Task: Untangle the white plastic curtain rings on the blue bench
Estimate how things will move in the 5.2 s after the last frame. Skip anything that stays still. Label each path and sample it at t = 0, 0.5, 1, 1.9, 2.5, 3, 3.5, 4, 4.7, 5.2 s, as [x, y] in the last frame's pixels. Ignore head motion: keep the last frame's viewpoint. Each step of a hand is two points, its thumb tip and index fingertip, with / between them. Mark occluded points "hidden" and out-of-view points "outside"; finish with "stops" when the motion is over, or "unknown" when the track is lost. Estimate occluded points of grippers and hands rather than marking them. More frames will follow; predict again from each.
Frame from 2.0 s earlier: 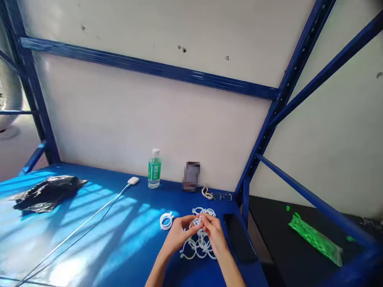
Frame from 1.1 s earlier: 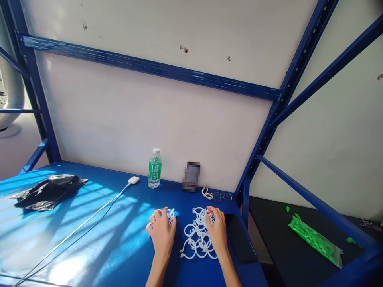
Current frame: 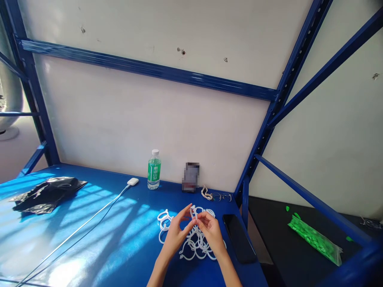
white plastic curtain ring: [194, 214] [193, 221] [197, 227] [196, 227] [146, 232] [148, 235] stops
white plastic curtain ring: hidden hidden hidden hidden hidden hidden [204, 214] [190, 219] [193, 227] [195, 228]
left hand: [194, 219]/[193, 204] [195, 219]/[196, 214] [202, 228]/[202, 222] [200, 226]/[201, 223] [152, 229]/[146, 225] [157, 228]/[154, 222] [193, 220]/[196, 219] [189, 215]/[195, 220] [191, 217]/[194, 231] [201, 227]/[202, 222]
right hand: [196, 219]/[196, 219] [197, 219]/[194, 223] [200, 215]/[196, 220] [201, 214]/[197, 218] [203, 212]/[201, 213] [204, 216]/[205, 218] [203, 216]/[202, 220] [195, 224]/[189, 225] [200, 215]/[195, 213] [200, 215]/[200, 221]

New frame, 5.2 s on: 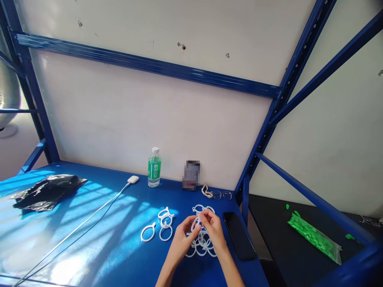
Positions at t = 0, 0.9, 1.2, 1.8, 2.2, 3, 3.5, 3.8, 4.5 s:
white plastic curtain ring: [196, 226] [170, 222] [147, 231] stops
white plastic curtain ring: hidden hidden hidden hidden [197, 230] [191, 217] [196, 226] [196, 225] [180, 225]
left hand: [201, 225]/[202, 220] [176, 225]/[171, 215] [150, 228]/[145, 224] [153, 231]/[148, 224] [152, 231]/[147, 224] [194, 219]/[193, 207] [203, 231]/[198, 230] [201, 229]/[199, 227] [186, 225]/[181, 217]
right hand: [200, 213]/[200, 218] [198, 213]/[195, 216] [203, 211]/[199, 214] [197, 218]/[195, 218] [197, 231]/[194, 232] [197, 219]/[191, 221] [198, 216]/[193, 219] [197, 217]/[196, 223] [200, 212]/[194, 216]

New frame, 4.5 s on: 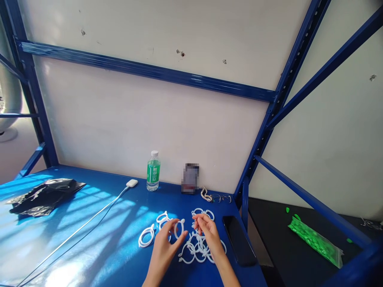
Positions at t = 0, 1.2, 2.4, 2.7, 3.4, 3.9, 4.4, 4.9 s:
white plastic curtain ring: [179, 230] [148, 233] [148, 234] [148, 234] [148, 234] [148, 234] hidden hidden
white plastic curtain ring: hidden [202, 222] [197, 218] [200, 226] [200, 228] [187, 230] [149, 232] [152, 226]
left hand: [185, 229]/[180, 221] [154, 229]/[146, 225] [198, 217]/[199, 212] [203, 224]/[205, 221] [204, 228]/[206, 223] [193, 228]/[190, 221] [166, 232]/[162, 229] [165, 233]/[162, 229]
right hand: [198, 216]/[193, 221] [202, 224]/[199, 226] [202, 217]/[199, 220] [202, 215]/[196, 219] [202, 216]/[196, 222] [200, 216]/[194, 217] stops

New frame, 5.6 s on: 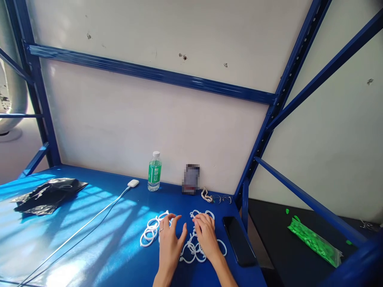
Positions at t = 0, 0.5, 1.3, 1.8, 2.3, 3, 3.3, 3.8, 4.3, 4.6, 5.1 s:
white plastic curtain ring: [196, 216] [191, 222] [192, 227] [193, 230] [193, 231] [164, 224] [153, 227] stops
white plastic curtain ring: hidden hidden hidden hidden hidden hidden hidden hidden [204, 220] [202, 221] [195, 223]
left hand: [183, 223]/[182, 217] [194, 224]/[193, 214] [195, 227]/[195, 228] [198, 229]/[198, 225] [198, 230]/[198, 230] [170, 223]/[164, 217] [156, 225]/[151, 222] [157, 226]/[152, 221] [172, 222]/[172, 218] [194, 225]/[196, 230] [194, 225]/[196, 231]
right hand: [196, 220]/[190, 220] [204, 216]/[197, 222] [198, 219]/[195, 221] [199, 217]/[196, 221] [199, 220]/[198, 224] [204, 216]/[201, 216] [207, 219]/[201, 221] [206, 224]/[202, 220] [209, 222]/[203, 222] [209, 218]/[203, 218] [197, 218]/[199, 222]

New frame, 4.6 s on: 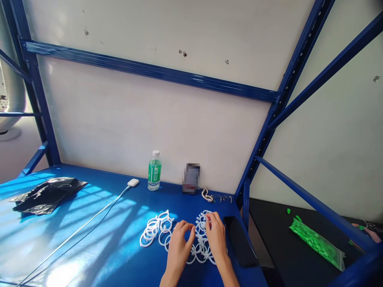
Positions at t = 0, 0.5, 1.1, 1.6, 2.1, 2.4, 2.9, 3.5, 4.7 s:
white plastic curtain ring: [202, 221] [196, 223] [190, 225] [194, 230] [195, 235] [194, 235] [182, 230] [161, 229] [159, 237]
white plastic curtain ring: hidden hidden hidden hidden hidden hidden hidden [188, 254] [192, 229]
left hand: [195, 226]/[197, 230] [195, 225]/[197, 231] [193, 226]/[192, 218] [196, 228]/[199, 225] [199, 230]/[201, 232] [199, 231]/[201, 234] [189, 227]/[187, 222] [165, 228]/[164, 220] [192, 228]/[193, 228]
right hand: [209, 218]/[204, 218] [198, 218]/[199, 222] [186, 234]/[191, 235] [197, 219]/[194, 222] [196, 221]/[192, 228] [196, 221]/[193, 229] [197, 218]/[193, 222] [189, 248]/[187, 247] [195, 222]/[194, 225]

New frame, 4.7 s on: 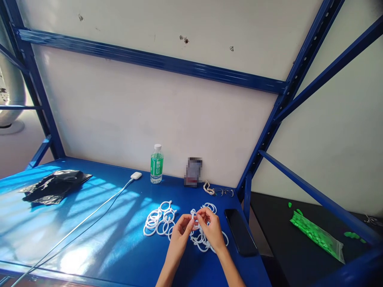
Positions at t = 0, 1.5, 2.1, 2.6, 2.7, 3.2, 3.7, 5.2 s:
white plastic curtain ring: [194, 221] [195, 225] [195, 226] [173, 226] [173, 228] hidden hidden [169, 239]
white plastic curtain ring: hidden hidden hidden hidden hidden [207, 209] [206, 205] [194, 228]
left hand: [194, 219]/[195, 219] [198, 225]/[201, 222] [197, 225]/[200, 223] [176, 221]/[174, 211] [173, 223]/[172, 212] [180, 223]/[182, 216] [178, 227]/[184, 219] [198, 232]/[199, 223]
right hand: [197, 214]/[196, 216] [198, 214]/[194, 218] [198, 213]/[193, 218] [207, 214]/[202, 212] [207, 214]/[202, 213] [207, 216]/[200, 215] [206, 210]/[198, 207] [194, 217]/[189, 220]

